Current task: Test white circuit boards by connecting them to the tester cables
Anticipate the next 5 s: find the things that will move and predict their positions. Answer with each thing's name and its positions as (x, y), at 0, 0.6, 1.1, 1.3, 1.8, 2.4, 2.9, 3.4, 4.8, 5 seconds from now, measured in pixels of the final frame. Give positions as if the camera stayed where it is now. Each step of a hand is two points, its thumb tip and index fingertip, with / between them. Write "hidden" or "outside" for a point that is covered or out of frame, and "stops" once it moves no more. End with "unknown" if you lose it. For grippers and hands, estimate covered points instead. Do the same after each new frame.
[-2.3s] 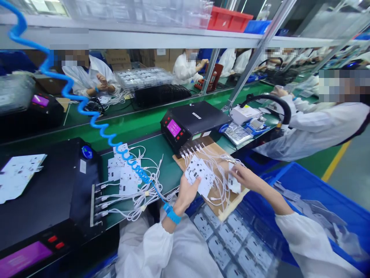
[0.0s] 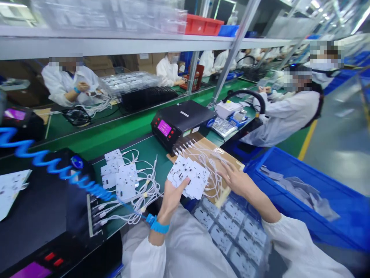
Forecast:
stack of white circuit boards: (189, 176) (195, 253) (241, 261) (229, 248) (233, 257) (247, 272) outside (248, 276) (222, 237) (222, 233)
left hand: (191, 177)/(184, 167) (206, 254)/(194, 230) (194, 233)/(188, 223) (191, 227)/(184, 219) (188, 220)/(181, 213) (191, 217)/(181, 211) (191, 216)/(183, 211) (190, 217)/(183, 212) (187, 222)/(183, 216) (189, 222)/(184, 217)
right hand: (219, 170)/(220, 162) (207, 264)/(199, 237) (244, 267)/(247, 263) (232, 254)/(236, 252) (238, 263)/(242, 262) outside/(256, 277) outside outside (229, 239)/(232, 236) (228, 233)/(230, 229)

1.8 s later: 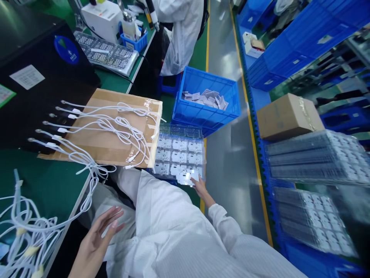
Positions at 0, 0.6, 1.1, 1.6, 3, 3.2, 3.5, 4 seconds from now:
stack of white circuit boards: (187, 177) (197, 176) (201, 176) (199, 177) (178, 171) (176, 168) (179, 174) (179, 179)
left hand: (117, 220)/(116, 209) (116, 216)/(115, 206) (117, 214)/(119, 204) (118, 213)/(120, 204) (121, 218)/(123, 207) (122, 217)/(124, 207) (123, 216)/(124, 207) (125, 216)/(126, 206)
right hand: (190, 178)/(193, 174) (200, 178)/(202, 173) (205, 176)/(203, 177) (203, 178)/(202, 178) (181, 169)/(183, 164) (179, 166)/(180, 160) (182, 175)/(183, 171) (182, 179)/(183, 176)

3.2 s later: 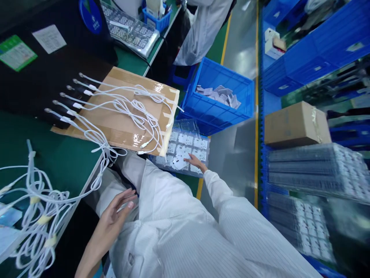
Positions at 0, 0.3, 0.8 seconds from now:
stack of white circuit boards: (180, 161) (183, 167) (182, 172)
right hand: (184, 159)/(185, 154) (186, 168)/(186, 165) (185, 172)/(186, 170)

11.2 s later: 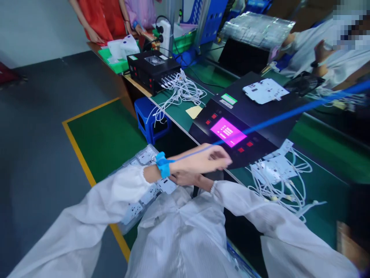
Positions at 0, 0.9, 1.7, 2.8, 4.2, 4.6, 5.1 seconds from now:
small pile of white circuit boards: hidden outside (363, 165) (360, 168) outside stops
fanned bunch of white circuit boards: hidden hidden hidden hidden (367, 177) outside outside
white tester cable: (312, 205) (312, 205) (312, 205) (312, 205) (364, 217) outside outside
left hand: (232, 160)/(230, 162) outside/(330, 206) (297, 77)/(280, 82) outside outside/(352, 165) outside outside
right hand: (174, 174)/(173, 169) outside (362, 180)/outside (356, 184)/outside outside outside outside

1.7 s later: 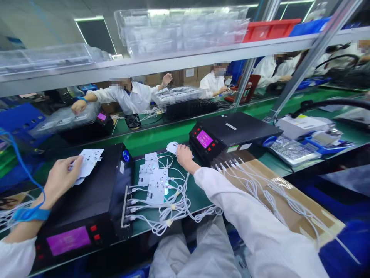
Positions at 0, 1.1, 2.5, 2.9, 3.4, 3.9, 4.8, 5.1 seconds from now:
small pile of white circuit boards: (173, 148) (175, 149) (184, 152) stops
fanned bunch of white circuit boards: hidden hidden (160, 171) (168, 168) (173, 169) (174, 171) stops
white tester cable: (186, 181) (186, 181) (189, 177) (195, 195) stops
left hand: (82, 158)/(84, 162) (160, 183)/(155, 169) (164, 175)/(157, 167) (172, 173)/(163, 164) (177, 176)/(166, 166) (179, 174)/(168, 166) (179, 175)/(167, 167) (180, 177)/(172, 170)
right hand: (180, 153)/(181, 145) (182, 157)/(183, 145) (187, 164)/(192, 164) (189, 184)/(190, 182) (191, 185)/(192, 183) (192, 186)/(192, 184) stops

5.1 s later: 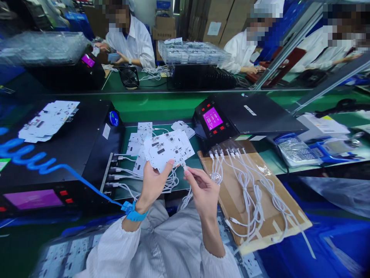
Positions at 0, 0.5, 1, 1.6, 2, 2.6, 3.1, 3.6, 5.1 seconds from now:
fanned bunch of white circuit boards: (169, 150) (170, 148) (170, 149) (173, 152) (181, 159) (184, 163) (178, 155) (163, 146) (205, 170)
white circuit board: hidden hidden hidden (171, 154) (180, 161) (184, 166) (180, 157) (193, 157) (200, 157)
white tester cable: (188, 179) (188, 180) (186, 181) (184, 187) (187, 191) (186, 192) (188, 186) (185, 180) hidden
white tester cable: hidden hidden hidden (216, 164) (216, 164) (216, 164) (216, 164) (216, 164) (237, 197)
left hand: (174, 158)/(166, 147) (175, 156)/(166, 145) (177, 155)/(167, 145) (179, 161)/(174, 154) (185, 169)/(183, 159) (188, 174)/(185, 160) (190, 162)/(186, 155) (172, 151)/(170, 144) (211, 176)/(200, 159)
right hand: (186, 172)/(185, 169) (186, 169)/(186, 166) (184, 171)/(185, 168) (202, 165)/(201, 160) (196, 164)/(194, 158) (198, 163)/(193, 159) (197, 157)/(195, 155) (208, 157)/(204, 157) (237, 203)/(232, 195)

